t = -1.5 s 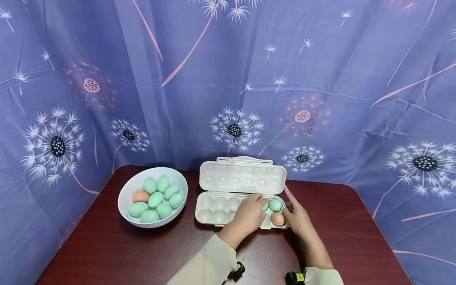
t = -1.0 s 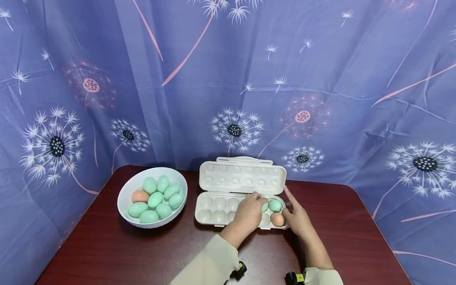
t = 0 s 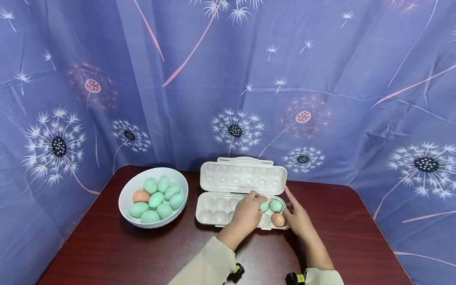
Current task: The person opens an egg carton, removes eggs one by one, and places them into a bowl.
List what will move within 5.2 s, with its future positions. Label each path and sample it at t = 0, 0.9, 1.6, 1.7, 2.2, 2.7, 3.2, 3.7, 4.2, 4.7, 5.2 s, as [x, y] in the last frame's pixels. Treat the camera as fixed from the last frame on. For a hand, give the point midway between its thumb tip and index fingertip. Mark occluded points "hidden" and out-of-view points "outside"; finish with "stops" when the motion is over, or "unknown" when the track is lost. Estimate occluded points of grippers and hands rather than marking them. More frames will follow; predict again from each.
mint green egg: [263, 206] [248, 203] [229, 195] [227, 195] [209, 189] [193, 185] [177, 184] [165, 188] [164, 192] stops
left hand: [267, 205] [251, 201] [233, 196] [232, 195] [214, 189] [198, 184] [181, 182] [168, 185] [167, 191] stops

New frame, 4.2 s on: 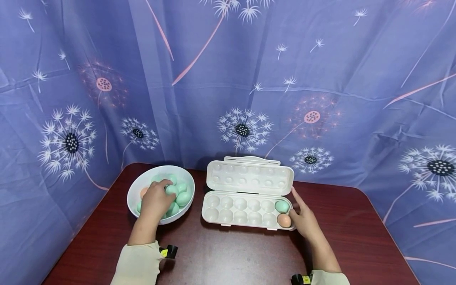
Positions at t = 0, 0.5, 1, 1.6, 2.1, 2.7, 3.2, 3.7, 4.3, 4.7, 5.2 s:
left hand: [174, 189] [174, 190] [174, 191] [170, 194] [170, 195] [173, 184] [177, 182] [187, 181] [214, 184] [234, 192] [260, 203]

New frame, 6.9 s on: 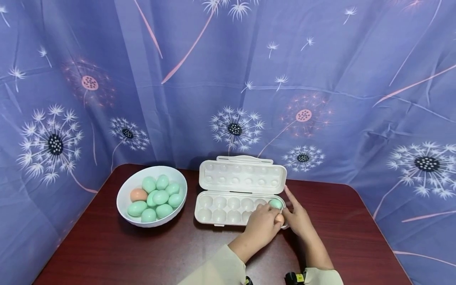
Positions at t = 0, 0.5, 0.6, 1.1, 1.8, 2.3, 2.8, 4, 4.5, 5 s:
brown egg: [279, 219] [279, 219] [279, 219] [278, 217] [274, 213] [261, 208] [241, 197] [188, 180] [174, 181] [176, 185]
left hand: [283, 219] [281, 219] [281, 220] [281, 221] [279, 214] [265, 207] [245, 196] [189, 177] [176, 178] [178, 182]

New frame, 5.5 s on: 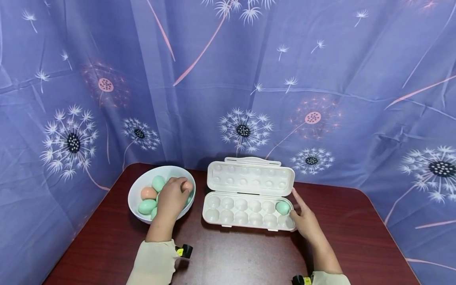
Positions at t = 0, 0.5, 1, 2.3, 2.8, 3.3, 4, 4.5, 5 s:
left hand: [190, 184] [190, 185] [190, 184] [229, 190] [252, 197] [273, 204] [288, 206] stops

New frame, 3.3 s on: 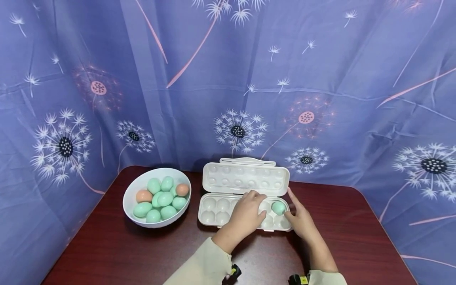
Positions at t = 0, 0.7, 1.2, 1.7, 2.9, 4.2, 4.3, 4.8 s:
mint green egg: [278, 207] [280, 207] [282, 209] [282, 208] [262, 200] [194, 185] [189, 184] [164, 183]
left hand: [268, 204] [284, 206] [285, 209] [285, 207] [267, 200] [198, 185] [192, 184] [167, 182]

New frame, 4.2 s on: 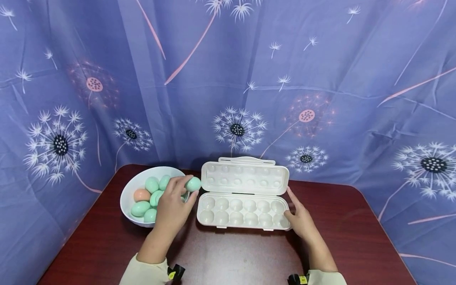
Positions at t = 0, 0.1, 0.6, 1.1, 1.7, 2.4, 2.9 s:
mint green egg: [193, 184] [188, 183] [162, 182] [153, 186] [152, 188] [155, 186] [156, 186]
left hand: [197, 184] [191, 183] [165, 181] [156, 186] stops

